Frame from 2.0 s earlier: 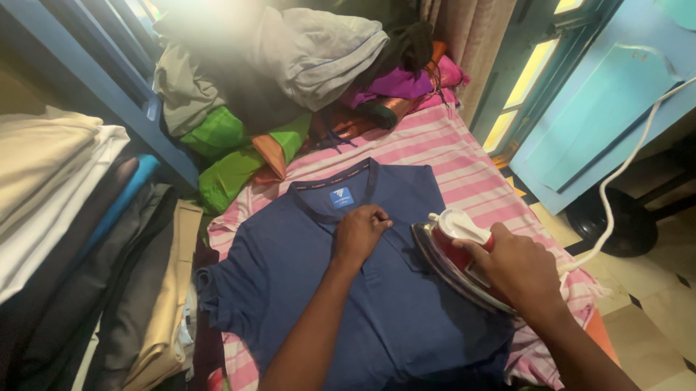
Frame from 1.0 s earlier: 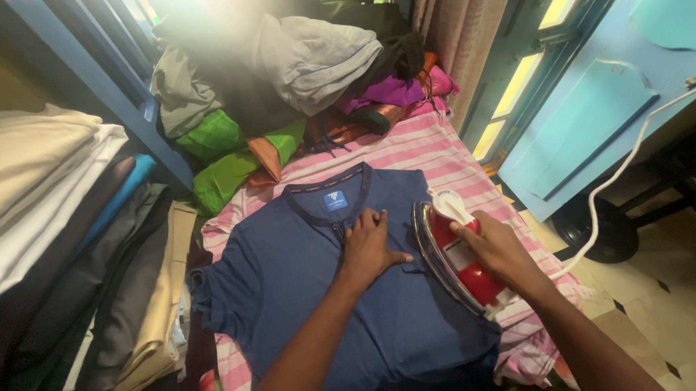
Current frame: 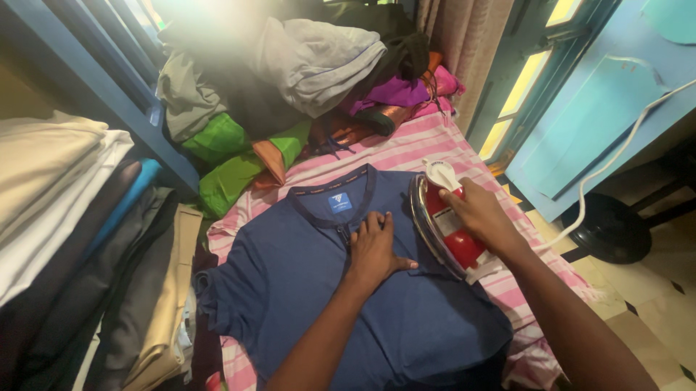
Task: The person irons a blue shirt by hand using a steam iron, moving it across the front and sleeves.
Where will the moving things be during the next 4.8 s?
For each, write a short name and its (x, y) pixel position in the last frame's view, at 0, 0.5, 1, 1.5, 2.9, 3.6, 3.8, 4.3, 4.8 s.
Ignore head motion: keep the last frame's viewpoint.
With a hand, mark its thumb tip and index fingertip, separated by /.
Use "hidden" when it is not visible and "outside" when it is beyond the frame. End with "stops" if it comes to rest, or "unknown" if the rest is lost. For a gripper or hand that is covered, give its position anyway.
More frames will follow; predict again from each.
red and white steam iron: (451, 223) (445, 210) (447, 204) (446, 209) (516, 213) (568, 224) (577, 231) (577, 237) (555, 243)
left hand: (415, 269)/(387, 213) (415, 270)/(387, 215) (434, 282)/(451, 274) (432, 286)/(455, 278) (388, 241)/(378, 220) (386, 242)/(377, 221) (384, 242)/(376, 221) (386, 252)/(375, 229) (274, 301)/(269, 296)
right hand: (444, 191)/(459, 196) (440, 177)/(454, 172) (440, 183)/(449, 174) (439, 196)/(445, 182) (536, 213)/(533, 204) (572, 233)/(593, 226) (587, 236)/(603, 232) (583, 239)/(579, 231) (578, 261)/(572, 258)

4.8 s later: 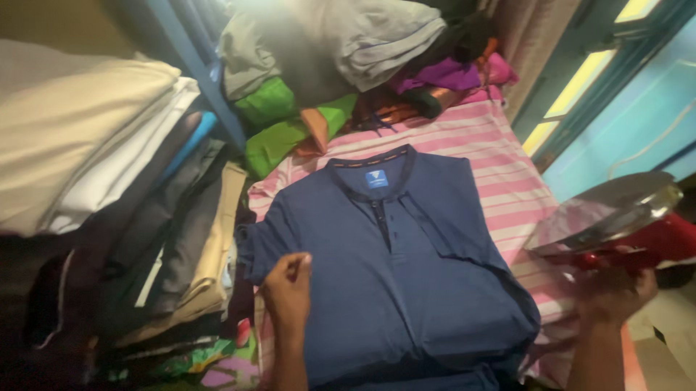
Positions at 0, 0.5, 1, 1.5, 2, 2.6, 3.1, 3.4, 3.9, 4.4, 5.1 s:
red and white steam iron: (614, 226) (573, 240) stops
left hand: (312, 259)/(307, 255) (265, 298)/(261, 304) (269, 287)/(243, 286) (264, 291)/(257, 293) (269, 284)/(251, 279) (264, 288)/(257, 281) (266, 293)/(246, 267) (269, 294)/(274, 282) (331, 293)/(330, 279) (324, 286)/(312, 280) (339, 308)/(324, 284)
right hand: (623, 263)/(616, 259) (636, 293)/(640, 290) (284, 255)/(270, 235) (244, 224)/(250, 219) (236, 244)/(236, 235) (277, 201)/(278, 199) (264, 226)/(276, 210) (276, 209)/(283, 196) (270, 202)/(268, 198) (278, 198)/(276, 202) (333, 246)/(340, 234)

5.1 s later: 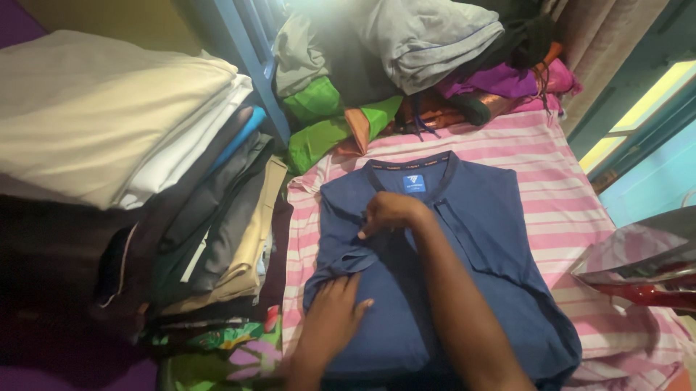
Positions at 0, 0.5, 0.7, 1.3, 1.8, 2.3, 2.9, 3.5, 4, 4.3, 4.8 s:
left hand: (368, 300)/(354, 275) (353, 277)/(334, 270) (349, 281)/(341, 269) (313, 289)/(303, 280) (304, 287)/(295, 278) (299, 284)/(295, 274) (302, 284)/(300, 273) (301, 289)/(302, 280) (308, 277)/(302, 281) (312, 275)/(306, 266) (305, 281)/(316, 264)
right hand: (366, 239)/(374, 228) (344, 211)/(353, 205) (346, 207)/(356, 202) (327, 213)/(324, 198) (332, 206)/(323, 193) (320, 236)/(329, 227) (331, 296)/(329, 279) (336, 311)/(326, 287) (346, 245)/(347, 234) (330, 204)/(342, 195) (324, 183)/(332, 183)

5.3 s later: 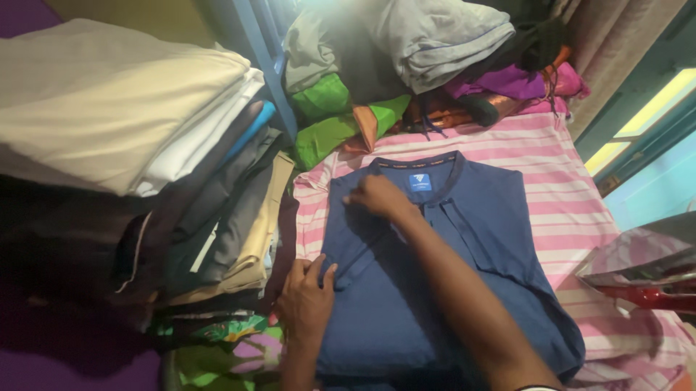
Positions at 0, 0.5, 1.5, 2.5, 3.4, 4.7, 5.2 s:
left hand: (332, 268)/(323, 256) (340, 270)/(327, 254) (351, 278)/(350, 274) (332, 350)/(312, 331) outside/(313, 381) (323, 294)/(314, 279) (325, 294)/(324, 280)
right hand: (348, 195)/(363, 195) (362, 205)/(373, 201) (404, 174)/(398, 165) (492, 304)/(505, 289) outside/(559, 389) (651, 356)/(677, 359) unknown

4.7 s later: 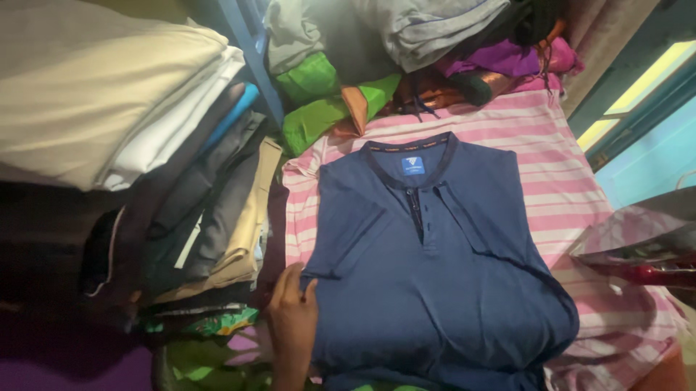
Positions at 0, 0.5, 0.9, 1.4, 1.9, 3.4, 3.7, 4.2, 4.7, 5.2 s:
left hand: (313, 284)/(302, 269) (315, 284)/(312, 270) (311, 285)/(305, 275) (304, 285)/(297, 274) (303, 287)/(300, 277) (332, 289)/(326, 272) (331, 289)/(333, 277) (330, 293)/(346, 279) stops

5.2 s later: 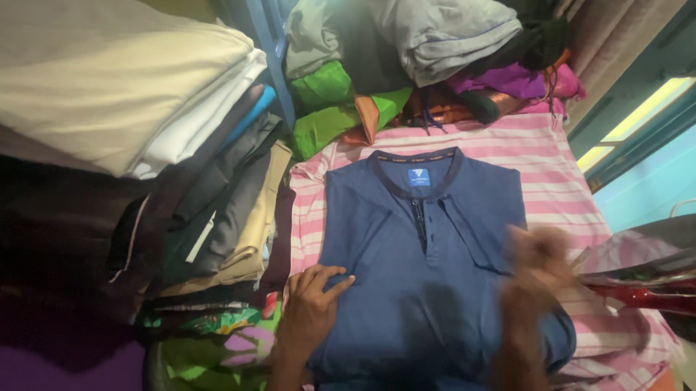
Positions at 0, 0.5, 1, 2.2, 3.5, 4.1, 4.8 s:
red and white steam iron: (644, 266) (644, 266) (641, 260) (437, 308) (421, 316) (423, 313) (404, 297)
left hand: (336, 293)/(352, 278) (339, 291)/(353, 276) (338, 292)/(353, 277) (336, 290)/(348, 277) (363, 312)/(346, 279) (357, 305)/(350, 279) (357, 312)/(353, 276)
right hand: (510, 229)/(512, 233) (647, 313)/(653, 314) (633, 310)/(641, 305) (449, 306)/(457, 294) (417, 312)/(408, 284) (423, 312)/(406, 278) (393, 284)/(404, 271)

